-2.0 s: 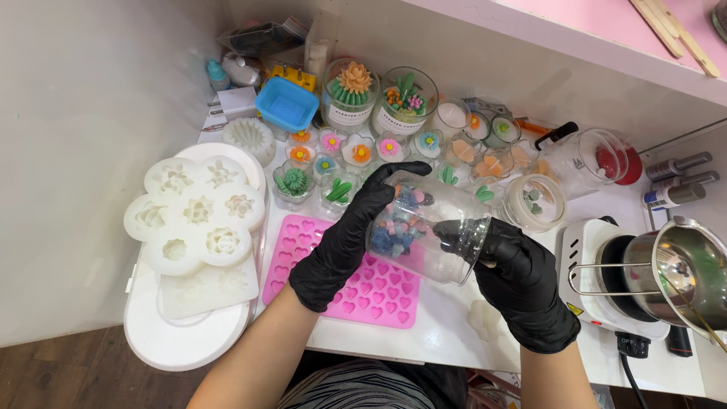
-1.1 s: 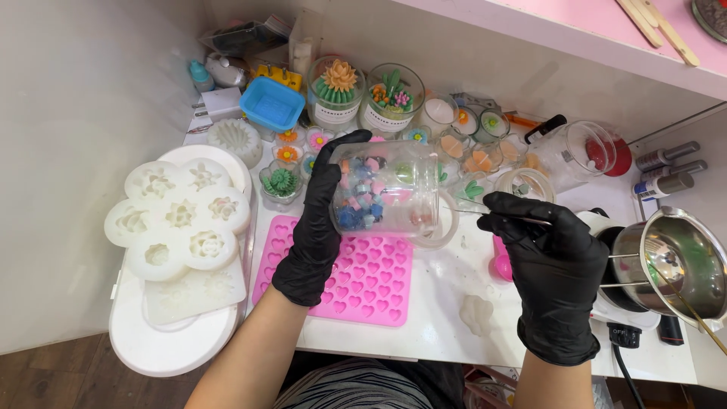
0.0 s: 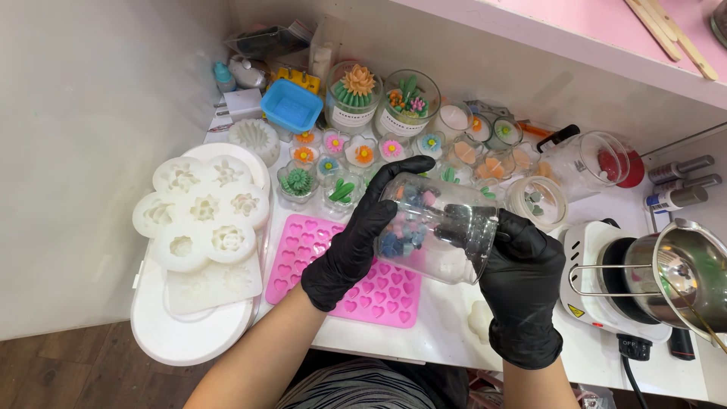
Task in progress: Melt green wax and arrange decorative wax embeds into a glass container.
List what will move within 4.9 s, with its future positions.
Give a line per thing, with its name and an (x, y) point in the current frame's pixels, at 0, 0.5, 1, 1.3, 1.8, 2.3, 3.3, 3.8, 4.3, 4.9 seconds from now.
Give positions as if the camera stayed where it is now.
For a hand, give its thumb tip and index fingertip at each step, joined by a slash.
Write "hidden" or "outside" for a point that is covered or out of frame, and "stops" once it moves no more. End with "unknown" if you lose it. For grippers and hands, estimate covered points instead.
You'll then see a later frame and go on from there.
clear jar of colored wax pieces: (435, 227) (439, 232) (391, 184) (401, 198) (422, 223) (426, 229) (431, 234) (437, 233) (434, 232) (440, 231)
metal tweezers: (457, 220) (457, 219) (485, 228) (513, 237) (480, 226) (459, 223) (463, 235) (472, 222) (457, 225) (472, 216)
left hand: (394, 206)/(421, 163) (398, 216)/(422, 165) (346, 175)/(362, 136) (355, 180)/(382, 145) (371, 175)/(419, 188) (365, 169)/(416, 195) (385, 170)/(417, 214) (391, 174)/(441, 215) (387, 172)/(436, 206) (390, 178)/(419, 216)
right hand: (462, 240)/(470, 213) (463, 237)/(473, 214) (512, 243)/(515, 228) (505, 248)/(505, 233) (470, 243)/(486, 226) (494, 251)/(498, 229) (474, 242)/(479, 224) (483, 222)/(486, 212) (482, 230)/(477, 217) (476, 228)/(484, 212)

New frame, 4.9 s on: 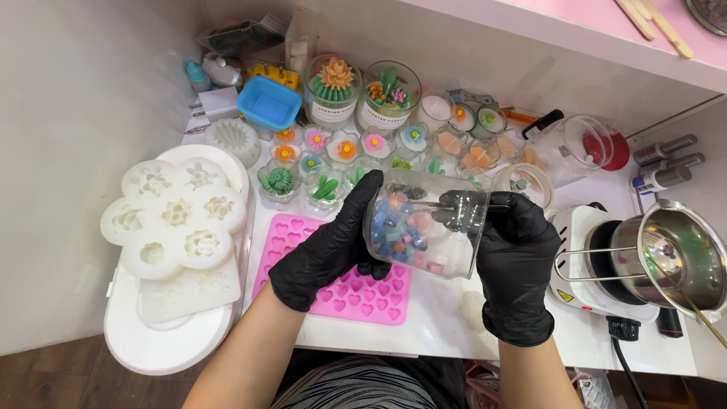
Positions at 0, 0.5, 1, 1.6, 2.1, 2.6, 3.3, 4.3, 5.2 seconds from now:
clear jar of colored wax pieces: (426, 223) (380, 174) (401, 183) (415, 201) (420, 208) (388, 182) (408, 198) (378, 164) (421, 210)
metal tweezers: (457, 206) (467, 209) (532, 208) (492, 197) (440, 200) (522, 179) (469, 205) (503, 197) (449, 213)
left hand: (373, 171)/(405, 208) (309, 150)/(367, 151) (335, 162)/(380, 177) (348, 156)/(414, 187) (361, 164)/(413, 196) (317, 156)/(380, 170) (344, 174)/(387, 186) (307, 164)/(346, 173) (361, 168)/(406, 191)
right hand: (461, 218)/(468, 201) (512, 221)/(512, 205) (543, 210)/(548, 186) (492, 202)/(504, 188) (456, 205)/(463, 185) (531, 179)/(538, 177) (466, 214)/(478, 196) (531, 200)/(535, 198) (454, 216)/(453, 203)

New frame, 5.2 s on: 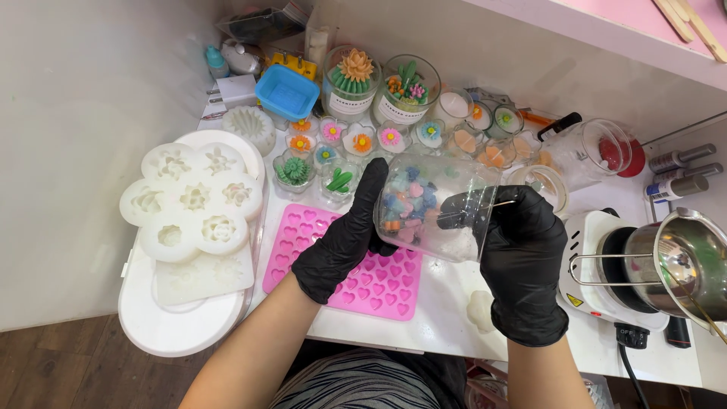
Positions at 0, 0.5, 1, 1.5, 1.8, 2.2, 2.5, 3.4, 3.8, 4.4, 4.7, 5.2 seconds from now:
clear jar of colored wax pieces: (434, 207) (396, 173) (415, 192) (431, 203) (433, 205) (432, 206) (390, 170) (425, 203) (441, 221) (466, 332) (476, 328) (464, 299)
metal tweezers: (466, 210) (558, 196) (508, 205) (447, 202) (449, 204) (462, 197) (542, 198) (476, 200) (469, 201) (523, 310) (539, 344) (563, 325)
small orange wax heart: (392, 225) (483, 191) hidden hidden hidden hidden hidden hidden hidden hidden hidden hidden
small orange wax heart: hidden hidden (397, 178) (397, 195) (397, 204) (408, 202) (476, 191) hidden hidden hidden hidden hidden
left hand: (376, 162)/(420, 188) (328, 170)/(352, 162) (340, 160)/(389, 174) (367, 161)/(417, 181) (371, 166)/(418, 179) (367, 170)/(409, 183) (321, 166)/(362, 169) (419, 212)/(406, 134) (429, 265)/(419, 150) (437, 381)/(462, 260) (470, 375)/(470, 275) (455, 349)/(456, 248)
right hand: (470, 214)/(470, 201) (573, 188)/(580, 195) (533, 209)/(541, 196) (475, 210)/(485, 196) (464, 214)/(465, 194) (489, 203)/(488, 194) (556, 201)/(558, 198) (518, 229)/(525, 213) (507, 226)/(517, 205) unknown

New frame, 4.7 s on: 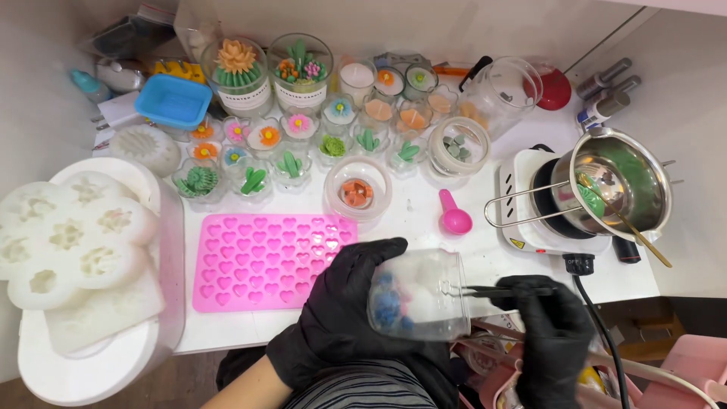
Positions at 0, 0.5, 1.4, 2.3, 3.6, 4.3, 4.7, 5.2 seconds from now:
clear jar of colored wax pieces: (418, 294) (406, 268) (396, 235) hidden (457, 232) stops
metal tweezers: (494, 292) (514, 267) (490, 250) stops
gold stirring spoon: (632, 231) (632, 231) (631, 203) (670, 205) (652, 196) stops
steel melting pot with wire handle: (613, 184) (613, 184) (613, 184) (620, 184) (589, 179) stops
white electric hot plate: (548, 204) (548, 204) (548, 204) (548, 204) (548, 204) (542, 208) (550, 203) (612, 194)
green ridged wax piece: (591, 201) (591, 201) (591, 201) (616, 194) (606, 185) stops
left hand: (414, 343)/(397, 245) (399, 321)/(382, 221) (383, 285)/(368, 208) (533, 223)/(556, 176) (528, 126)/(532, 127) (485, 145)/(493, 145) (482, 146)/(493, 145) (535, 166)/(519, 161)
right hand: (527, 292)/(527, 282) (548, 287)/(547, 279) (643, 221)/(672, 214) (687, 205)/(682, 200) (618, 272)/(597, 250) (549, 261)/(564, 255) (555, 258)/(569, 253) (648, 257)/(677, 239)

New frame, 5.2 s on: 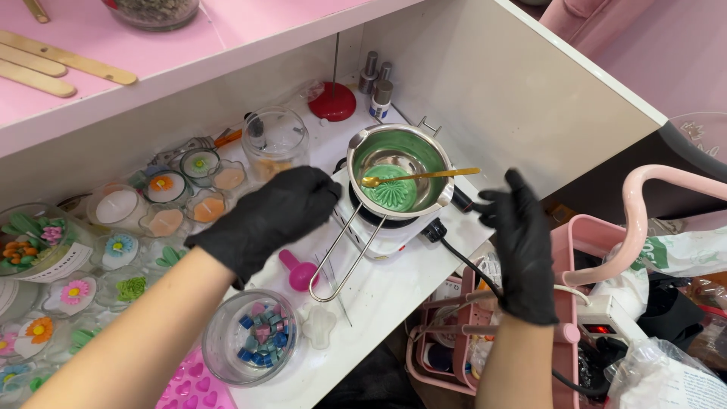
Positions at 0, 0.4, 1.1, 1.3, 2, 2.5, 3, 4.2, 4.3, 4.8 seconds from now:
gold stirring spoon: (421, 175) (416, 170) (434, 173) (438, 167) (460, 167) (463, 164) (471, 166) (461, 167) (465, 165) (472, 156)
steel melting pot with wire handle: (400, 172) (401, 168) (401, 168) (402, 167) (412, 164) stops
green ridged wax piece: (390, 190) (390, 190) (392, 184) (392, 181) (393, 177) (397, 180) (398, 178) (393, 176) (391, 175) (399, 183)
left hand: (338, 196)/(332, 193) (388, 251)/(362, 258) (386, 241)/(374, 237) (385, 238)/(377, 233) (393, 236)/(382, 231) (391, 234)/(383, 226) stops
right hand: (481, 208)/(497, 176) (448, 144)/(444, 128) (445, 165)/(442, 145) (457, 157)/(455, 139) (493, 146)/(483, 138) (503, 144)/(495, 132) (498, 148)/(494, 129) (496, 145)/(489, 133) (502, 143)/(495, 132) (504, 138)/(498, 123)

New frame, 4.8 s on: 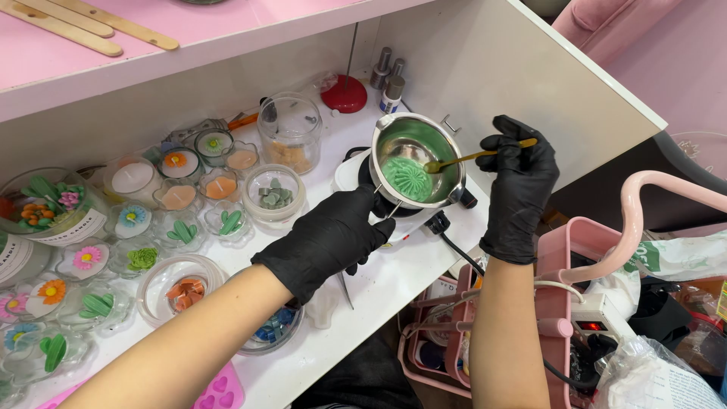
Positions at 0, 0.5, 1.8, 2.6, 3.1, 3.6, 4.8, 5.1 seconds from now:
gold stirring spoon: (479, 155) (467, 164) (475, 168) (432, 173) (425, 164) (437, 161) (430, 169) (430, 169)
green ridged wax piece: (407, 178) (399, 175) (403, 183) (394, 177) (392, 178) (396, 177) (405, 174) (405, 174)
small black bottle with red label: (466, 198) (466, 198) (466, 198) hidden hidden hidden hidden (485, 191)
left hand: (395, 227)/(389, 216) (394, 226)/(386, 217) (358, 212)/(347, 188) (246, 205)/(253, 188) (245, 209)/(254, 197) (260, 215)/(267, 197) (252, 217)/(262, 197) (250, 218)/(259, 197)
right hand: (510, 138)/(505, 124) (500, 142)/(492, 132) (495, 157)/(492, 143) (452, 172)/(445, 156) (449, 161)/(438, 147) (449, 153)/(448, 143) (452, 197)/(460, 186) (487, 198)/(495, 199)

